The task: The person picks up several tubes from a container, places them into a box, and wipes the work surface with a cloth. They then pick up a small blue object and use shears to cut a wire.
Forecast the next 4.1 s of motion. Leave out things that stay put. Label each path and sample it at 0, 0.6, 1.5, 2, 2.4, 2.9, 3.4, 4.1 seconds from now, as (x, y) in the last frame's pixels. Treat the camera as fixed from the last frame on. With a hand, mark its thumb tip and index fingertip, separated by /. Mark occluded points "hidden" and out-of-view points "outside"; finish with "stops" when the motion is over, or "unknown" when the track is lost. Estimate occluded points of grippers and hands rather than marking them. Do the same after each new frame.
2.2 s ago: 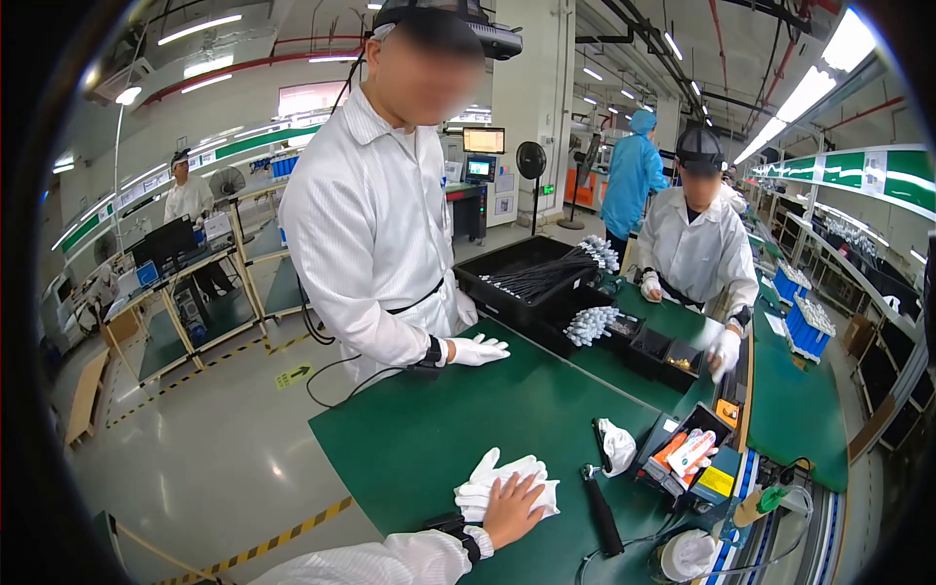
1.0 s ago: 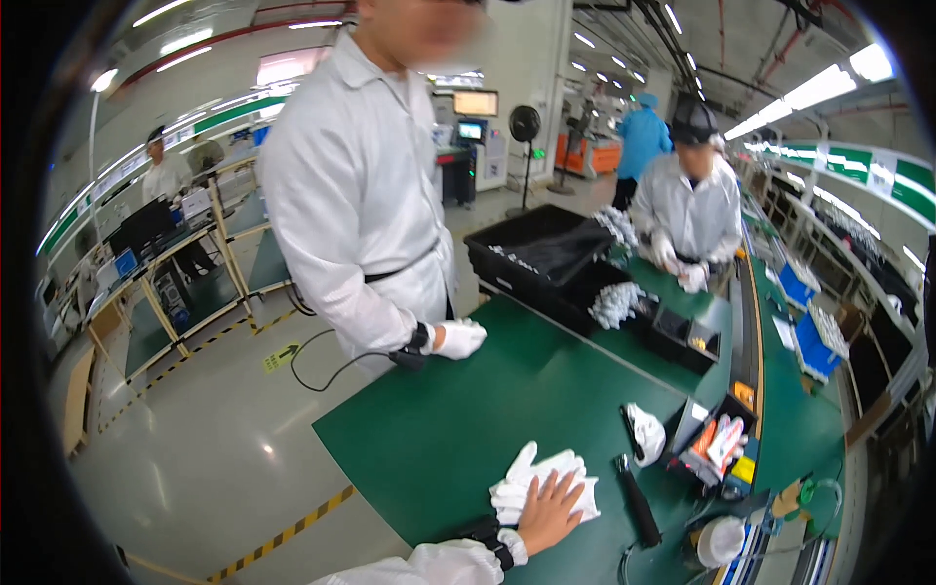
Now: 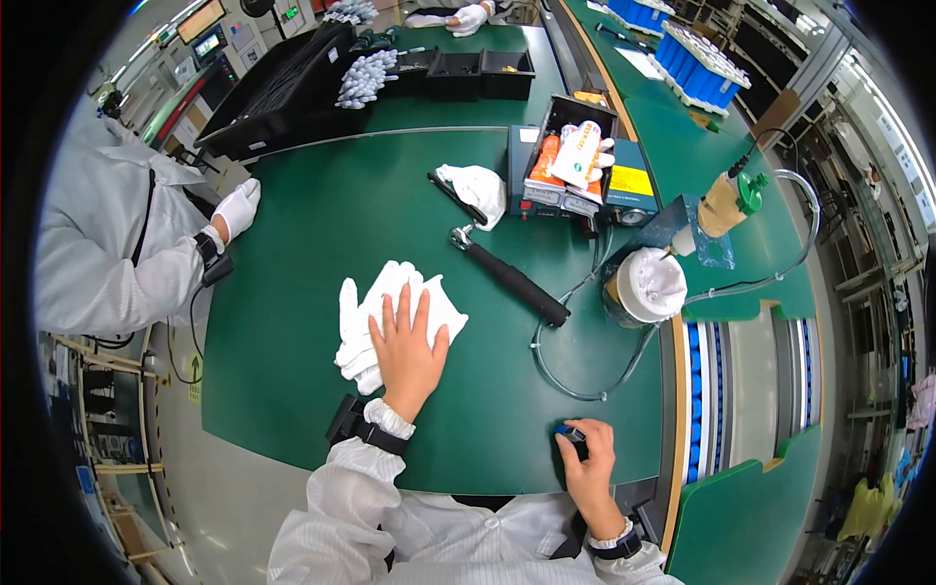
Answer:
small blue and black socket: (569, 431) (661, 411) (683, 448) (547, 373) (438, 259) (420, 219) stops
crumpled white wiping cloth: (477, 192) (477, 192) (477, 192) (477, 192) (477, 192) (477, 192) (518, 243) (727, 376)
right hand: (558, 440)/(568, 426) (657, 412)/(655, 403) (692, 434)/(676, 436) (547, 374)/(555, 356) (444, 270)/(447, 254) (476, 189)/(481, 163) (548, 243)/(551, 230) (741, 391)/(751, 385)

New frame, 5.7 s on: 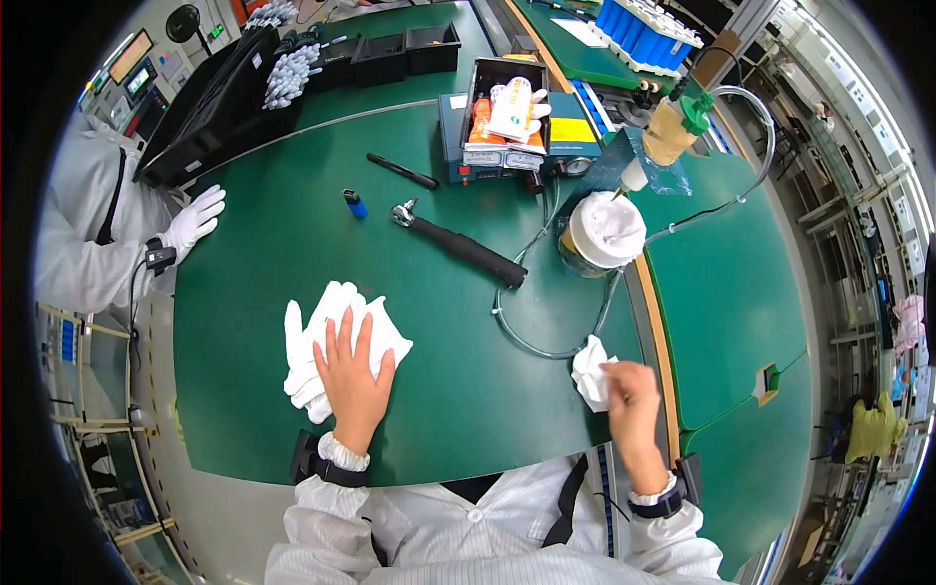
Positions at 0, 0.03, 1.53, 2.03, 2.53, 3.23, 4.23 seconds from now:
crumpled white wiping cloth: (592, 373) (593, 374) (613, 353) (646, 412) (526, 247) (507, 204) (507, 204)
right hand: (610, 385)/(606, 371) (603, 391)/(597, 375) (601, 375)/(605, 345) (628, 426)/(640, 414) (545, 258)/(530, 232) (487, 417)/(486, 377) (442, 455)/(425, 425)

